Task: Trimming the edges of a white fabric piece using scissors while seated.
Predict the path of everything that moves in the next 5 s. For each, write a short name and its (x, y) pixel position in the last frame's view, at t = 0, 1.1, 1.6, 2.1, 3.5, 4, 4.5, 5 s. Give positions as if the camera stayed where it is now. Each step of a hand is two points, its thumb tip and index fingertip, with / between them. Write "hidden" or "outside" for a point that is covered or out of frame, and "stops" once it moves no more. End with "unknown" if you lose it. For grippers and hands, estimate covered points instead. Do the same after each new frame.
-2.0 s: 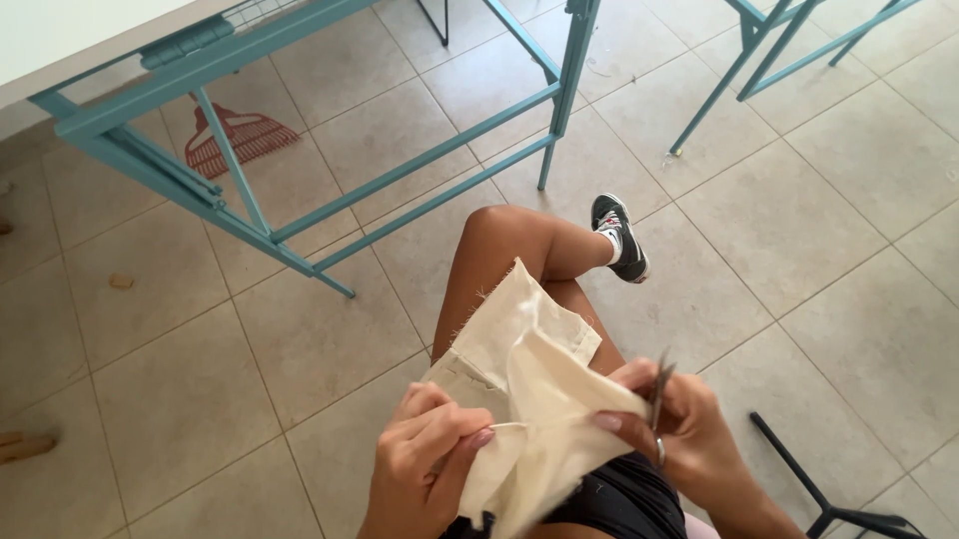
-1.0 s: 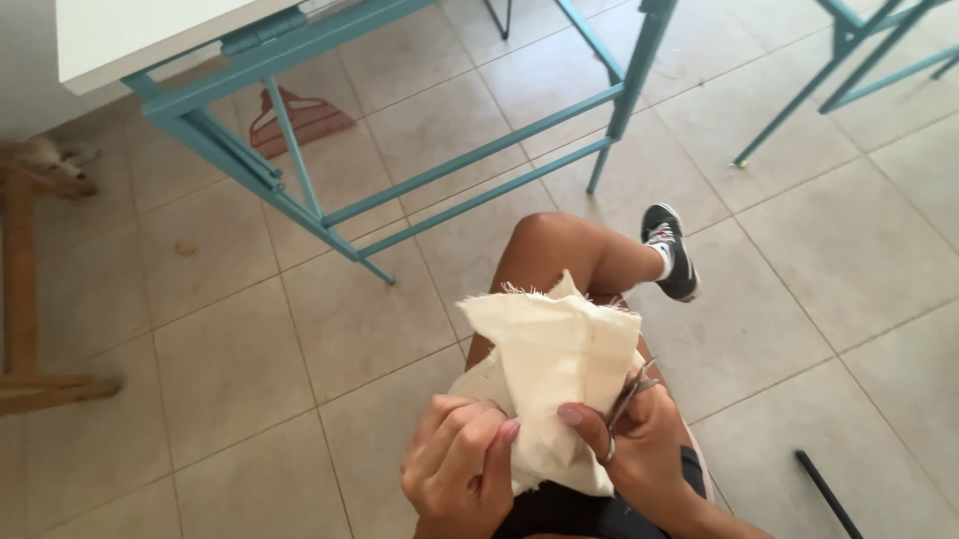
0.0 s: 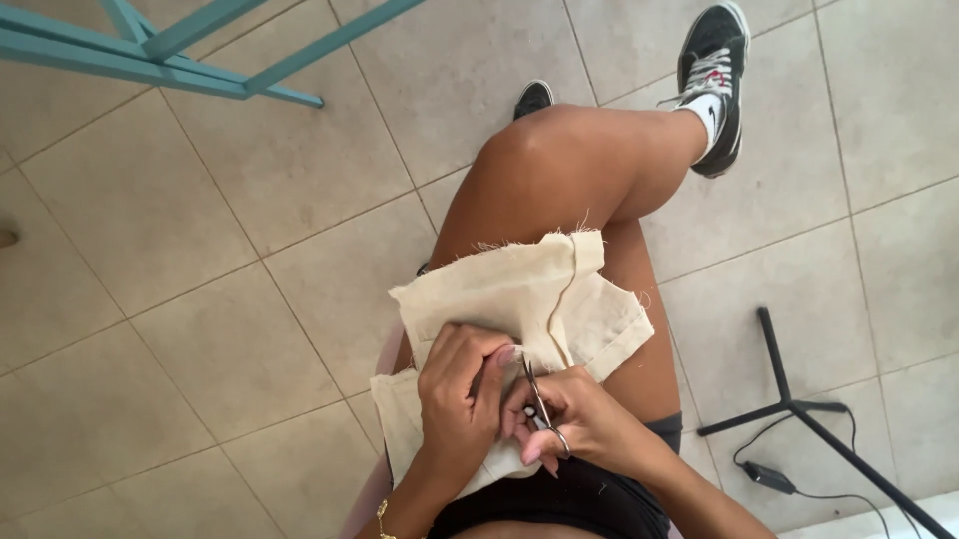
off-white fabric piece: (509, 322) (514, 329) (518, 329) (519, 330) (531, 363) (525, 335) (529, 331) (527, 328)
small metal scissors: (538, 401) (541, 391) (537, 406) (541, 400) (691, 316) (529, 396) (531, 394) (535, 371)
right hand: (511, 460)/(519, 437) (509, 435)/(523, 427) (510, 463)/(519, 444) (512, 450)/(517, 439) (626, 315)/(659, 286) (498, 440)/(514, 431) (510, 436)/(515, 429) (504, 412)/(524, 411)

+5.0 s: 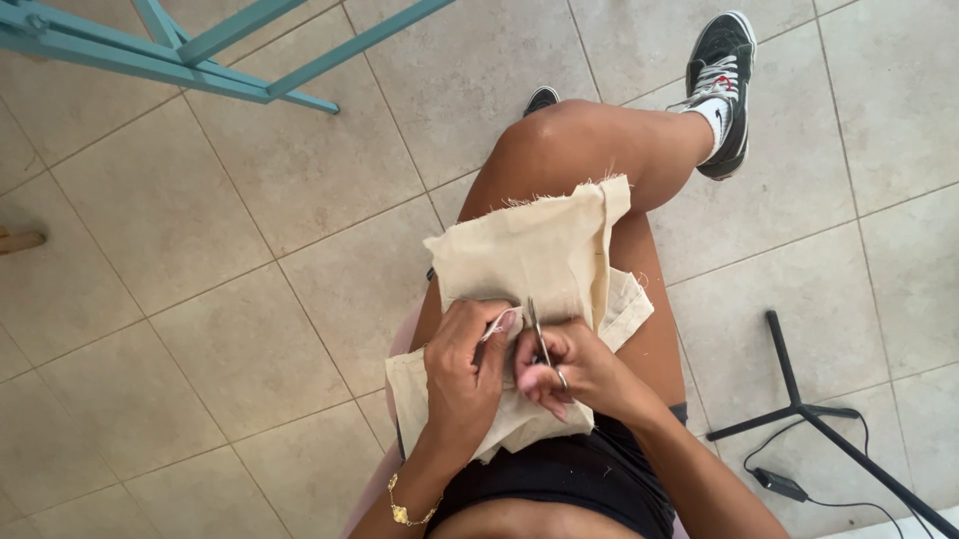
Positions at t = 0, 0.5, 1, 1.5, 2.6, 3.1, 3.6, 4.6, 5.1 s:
off-white fabric piece: (536, 299) (534, 304) (532, 299) (533, 303) (506, 316) (516, 305) (507, 310) (487, 329) (504, 316)
small metal scissors: (542, 344) (536, 358) (545, 334) (534, 354) (567, 307) (509, 354) (509, 347) (541, 315) (515, 370)
left hand: (508, 319)/(515, 320) (496, 315)/(504, 315) (496, 318)/(503, 318) (489, 314)/(497, 316) (453, 313)/(442, 305) (468, 305)/(476, 308) (465, 311)/(475, 318) (433, 316)/(438, 316) (457, 321)/(453, 315)
right hand: (513, 381)/(531, 383) (518, 403)/(528, 404) (519, 377)/(528, 376) (516, 402)/(528, 401) (530, 299)/(519, 277) (483, 395)/(500, 389) (481, 389)/(491, 383) (487, 315)/(492, 291) (478, 364)/(477, 364)

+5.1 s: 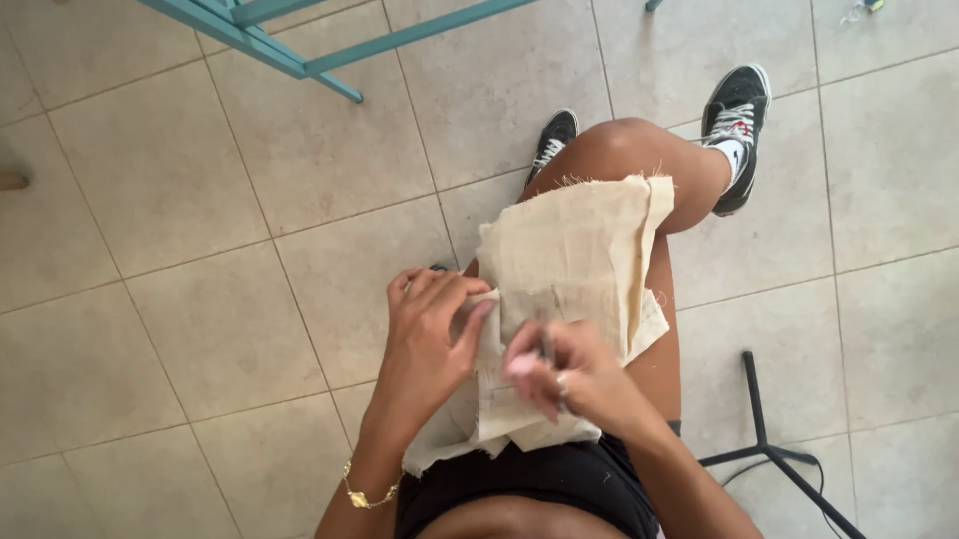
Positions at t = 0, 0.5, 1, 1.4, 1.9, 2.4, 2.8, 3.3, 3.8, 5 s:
off-white fabric piece: (542, 304) (543, 302) (543, 300) (545, 303) (543, 304) (543, 302) (542, 302) (541, 300) (538, 300) (548, 377)
small metal scissors: (550, 356) (514, 349) (514, 344) (528, 343) (528, 355) (502, 349) (504, 352) (504, 347) (516, 339) (562, 342)
left hand: (496, 304)/(491, 297) (475, 298)/(489, 299) (480, 306)/(492, 307) (457, 303)/(474, 302) (476, 305)/(472, 303) (468, 302)/(480, 308) (468, 303)/(481, 308) (473, 309)/(485, 316) (456, 306)/(472, 308) (498, 374)/(515, 361)
right hand: (514, 346)/(512, 347) (483, 384)/(498, 388) (482, 382)/(494, 380) (488, 366)/(496, 370) (490, 367)/(494, 370) (475, 393)/(486, 389) (474, 393)/(488, 393) (475, 389)/(488, 389) (484, 372)/(490, 373) (518, 409)/(494, 258)

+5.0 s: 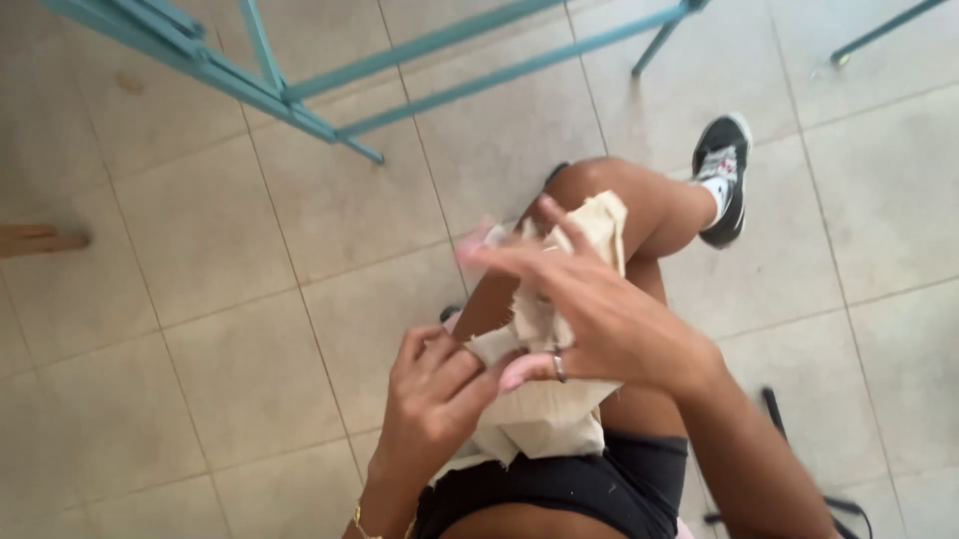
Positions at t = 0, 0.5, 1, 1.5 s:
off-white fabric piece: (542, 359) (552, 417) outside outside
small metal scissors: (548, 322) (660, 459) outside outside
left hand: (502, 358)/(515, 348) (536, 478)/(548, 464) outside outside
right hand: (516, 378)/(494, 258) (585, 460)/(598, 434) outside outside

